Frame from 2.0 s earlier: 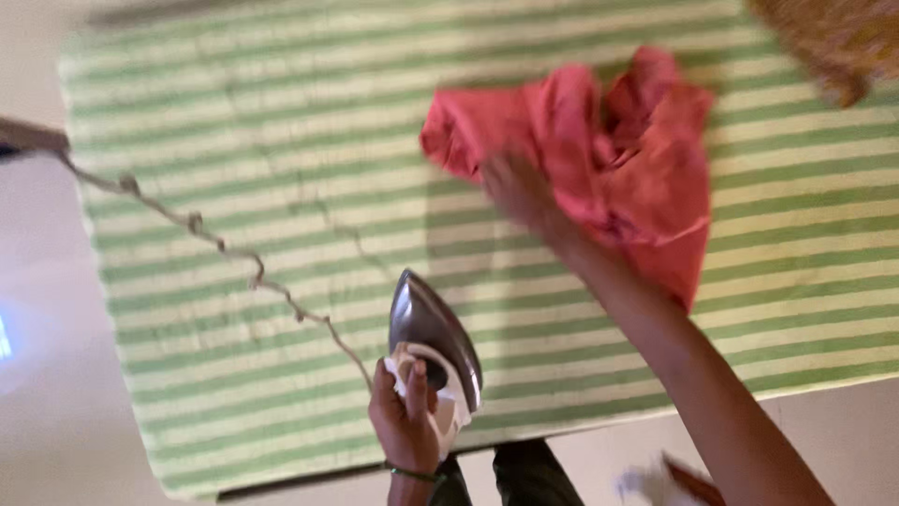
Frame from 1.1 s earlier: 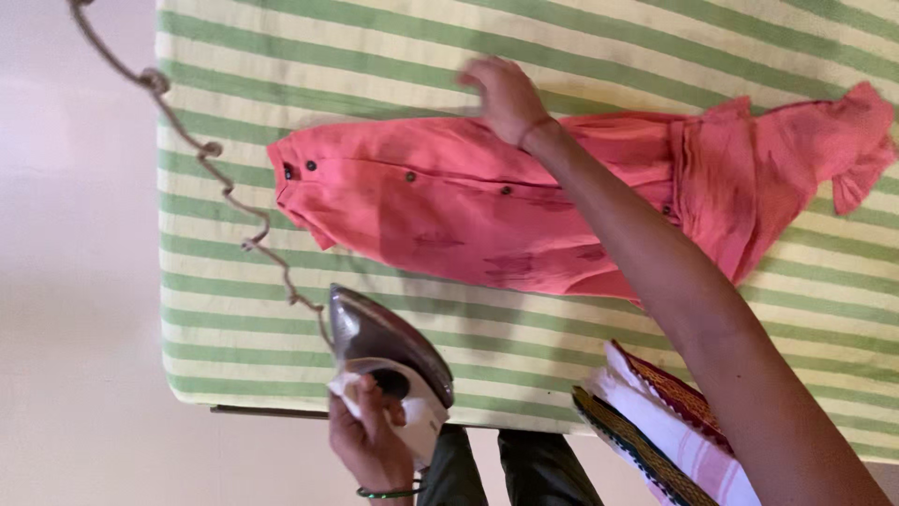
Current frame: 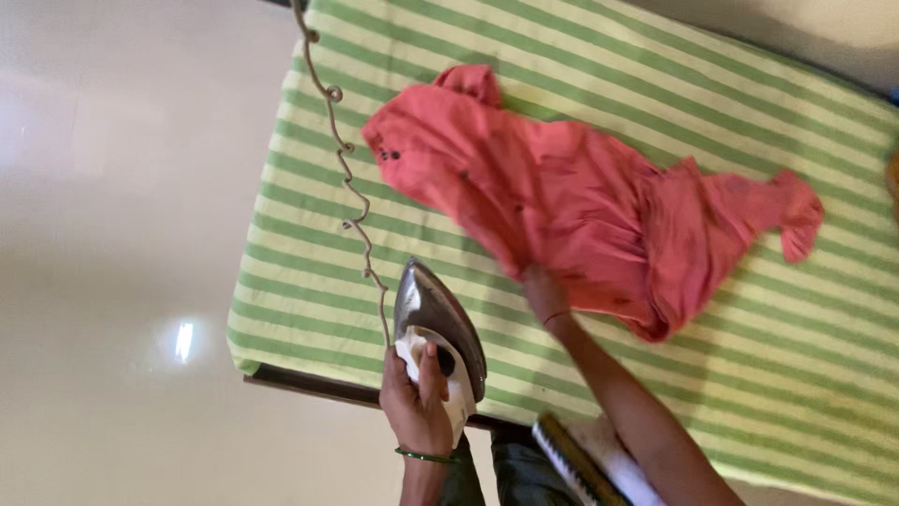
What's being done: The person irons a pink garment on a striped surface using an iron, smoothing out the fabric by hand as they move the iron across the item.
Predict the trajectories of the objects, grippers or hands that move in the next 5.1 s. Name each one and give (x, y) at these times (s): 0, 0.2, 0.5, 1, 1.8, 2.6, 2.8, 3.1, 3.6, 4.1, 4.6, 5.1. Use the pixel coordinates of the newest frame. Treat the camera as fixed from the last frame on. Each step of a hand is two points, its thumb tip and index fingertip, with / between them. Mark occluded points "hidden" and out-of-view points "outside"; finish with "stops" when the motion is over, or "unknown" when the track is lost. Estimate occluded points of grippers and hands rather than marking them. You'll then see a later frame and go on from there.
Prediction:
white and steel clothes iron: (438, 349) (453, 362) (469, 377) (488, 380) (502, 406) (512, 418) (502, 406) (490, 385) (501, 376) (500, 375) (468, 382) (474, 328)
pink buttoned dress: (583, 218) (565, 246) (567, 261) (567, 261) (567, 261) (567, 261) (567, 261) (567, 261) (567, 261) (567, 261) (529, 257) (493, 234)
left hand: (428, 347)/(429, 359) (436, 346)/(439, 355) (453, 340)/(454, 351) (485, 323)/(489, 345) (521, 347)/(503, 370) (533, 364)/(511, 385) (524, 353)/(504, 371) (503, 343)/(488, 355) (512, 333)/(500, 345) (510, 331)/(497, 345) (464, 349)/(467, 361) (458, 316)/(462, 326)
right hand: (500, 284)/(510, 276) (499, 347)/(496, 321) (535, 370)/(546, 339) (538, 386)/(540, 372) (531, 387)/(532, 374) (528, 380)/(527, 373) (531, 381)/(531, 369) (525, 384)/(524, 370) (528, 390)/(526, 379) (532, 378)/(527, 369) (566, 319)/(578, 309) (555, 244)/(538, 230)

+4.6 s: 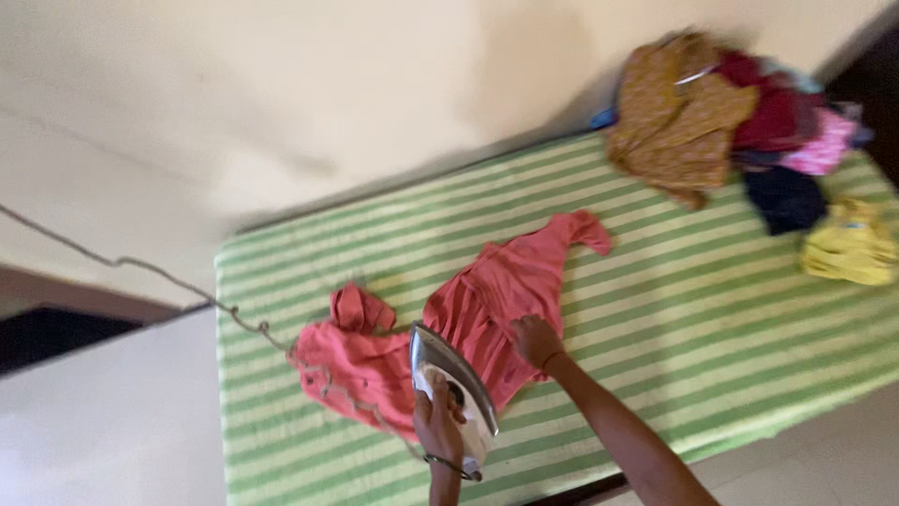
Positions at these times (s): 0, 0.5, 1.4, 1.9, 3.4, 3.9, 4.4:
white and steel clothes iron: (454, 395) (442, 368) (474, 348) (476, 345) (400, 330) (377, 352) (372, 358)
pink buttoned dress: (468, 320) (435, 313) (465, 320) (468, 323) (397, 340) (352, 340) (392, 314)
left hand: (437, 376)/(445, 383) (427, 367)/(434, 372) (465, 343)/(472, 348) (471, 342)/(476, 345) (291, 452)/(259, 439) (277, 402)/(253, 408) (296, 455)/(270, 444)
right hand: (509, 336)/(512, 325) (476, 301)/(461, 301) (540, 240)/(521, 235) (565, 277)/(570, 268) (419, 351)/(419, 344) (392, 374)/(390, 366) (388, 376)/(386, 361)

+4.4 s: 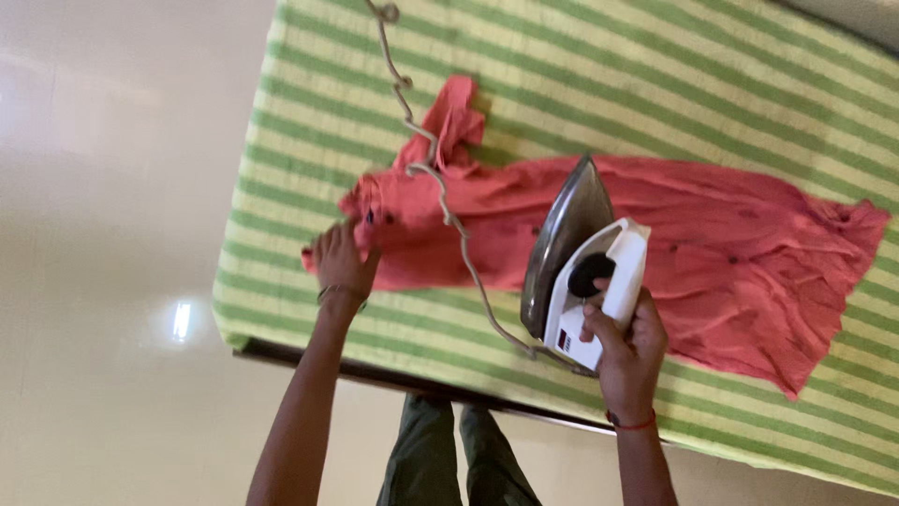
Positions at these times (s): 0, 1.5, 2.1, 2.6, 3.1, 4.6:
white and steel clothes iron: (584, 271) (567, 178) (611, 158) (614, 152) (613, 146) (621, 224)
pink buttoned dress: (632, 225) (620, 255) (548, 213) (525, 189) (520, 182) (576, 183)
left hand: (377, 249)/(357, 217) (422, 156)/(391, 120) outside (396, 90)/(363, 88) (368, 78)/(352, 86) outside
right hand: (593, 315)/(600, 292) (566, 212)/(580, 190) (598, 204)/(621, 185) (597, 194)/(618, 182) (595, 188)/(615, 173) (617, 246)/(673, 221)

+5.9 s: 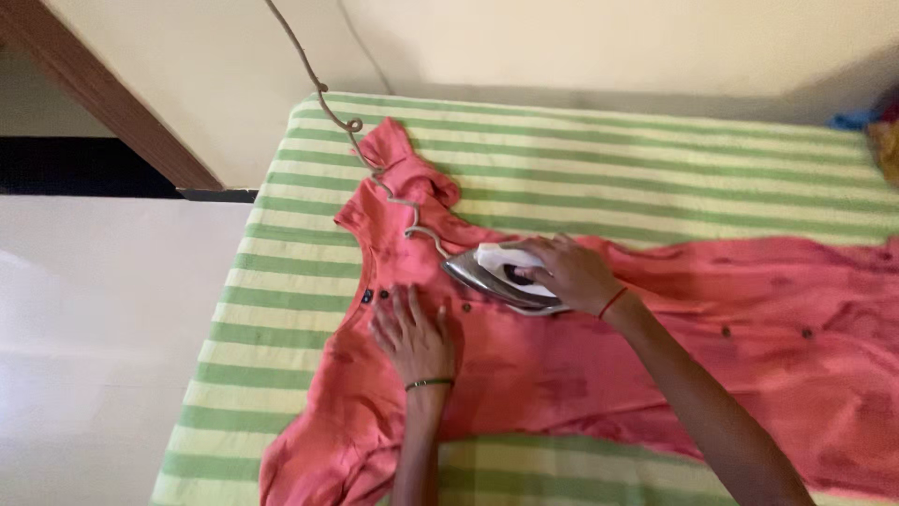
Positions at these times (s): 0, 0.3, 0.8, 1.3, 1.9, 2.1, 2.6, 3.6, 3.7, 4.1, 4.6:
white and steel clothes iron: (506, 277) (491, 269) (581, 208) (542, 223) (550, 284) (550, 280) (567, 295) (665, 326) (672, 329) (655, 290) (733, 229)
pink buttoned dress: (576, 344) (576, 344) (576, 344) (576, 344) (576, 344) (661, 264) (665, 259) (639, 273) (637, 272) (628, 254) (676, 283)
left hand: (436, 313)/(405, 291) (447, 317)/(406, 293) (464, 302)/(437, 277) (538, 258)/(517, 248) (535, 268)/(527, 275) (528, 272)/(525, 277) (556, 283)/(539, 292) (674, 319)/(646, 316) (678, 322)/(649, 319) (676, 291)/(644, 269) (779, 237)/(761, 214)
right hand: (518, 274)/(515, 244) (499, 257)/(498, 232) (596, 220)/(607, 201) (517, 248)/(525, 223) (772, 231)/(753, 218) (835, 213)/(837, 207) (805, 248)/(840, 232) outside (884, 307)/(891, 297) outside (866, 285)/(893, 261)

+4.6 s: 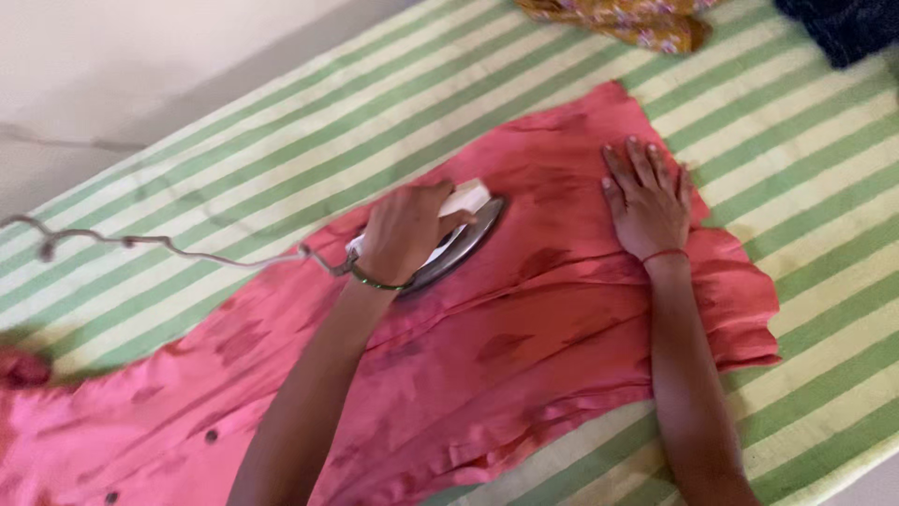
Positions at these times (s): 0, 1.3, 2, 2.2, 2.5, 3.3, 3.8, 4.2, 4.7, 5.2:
white and steel clothes iron: (433, 236) (402, 275) (446, 238) (394, 294) (421, 274) (371, 322) (365, 317) (173, 437) (250, 388) outside
pink buttoned dress: (414, 330) (447, 317) (417, 360) (430, 352) (422, 368) (421, 364) (425, 365) (385, 360) stops
left hand: (475, 218)/(450, 202) (424, 266)/(411, 242) (480, 228)/(459, 203) (422, 279)/(405, 256) (448, 260)/(427, 241) (386, 306)/(373, 282) (378, 306)/(365, 277) (168, 418)/(148, 402) (258, 352)/(231, 335) outside/(172, 497)
right hand: (605, 187)/(611, 150) (601, 203)/(601, 188) (572, 223)/(580, 204) (581, 225)/(589, 208) (577, 231)/(585, 213) (620, 233)/(632, 230) (602, 221)/(612, 212) (417, 361)/(390, 310) (380, 431)/(372, 356) (445, 391)/(430, 332)

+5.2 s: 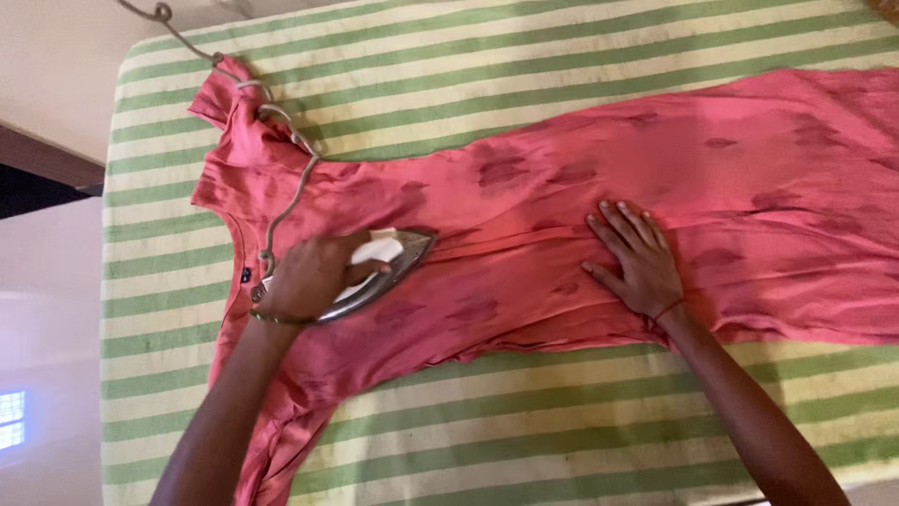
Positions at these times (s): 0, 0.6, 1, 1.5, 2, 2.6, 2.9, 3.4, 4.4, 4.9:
white and steel clothes iron: (357, 273) (350, 337) (439, 280) (342, 324) (496, 261) (468, 268) (479, 260) (613, 241) (718, 224) (649, 272)
pink buttoned dress: (513, 232) (513, 232) (513, 232) (513, 232) (513, 232) (520, 209) (533, 200) (527, 195) stops
left hand: (391, 269)/(379, 239) (373, 327)/(362, 305) (460, 277)/(453, 244) (365, 311)/(357, 283) (536, 261)/(524, 231) (499, 259)/(487, 229) (513, 256)/(501, 222) (662, 248)/(651, 216) (767, 229)/(747, 196) (694, 277)/(677, 244)
right hand: (585, 264)/(593, 213) (587, 257)/(588, 214) (597, 263)/(601, 219) (580, 247)/(581, 201) (612, 223)/(607, 209) (589, 291)/(600, 283) (606, 302)/(611, 297) (731, 257)/(777, 239) (766, 294)/(797, 291) (770, 288)/(785, 267)

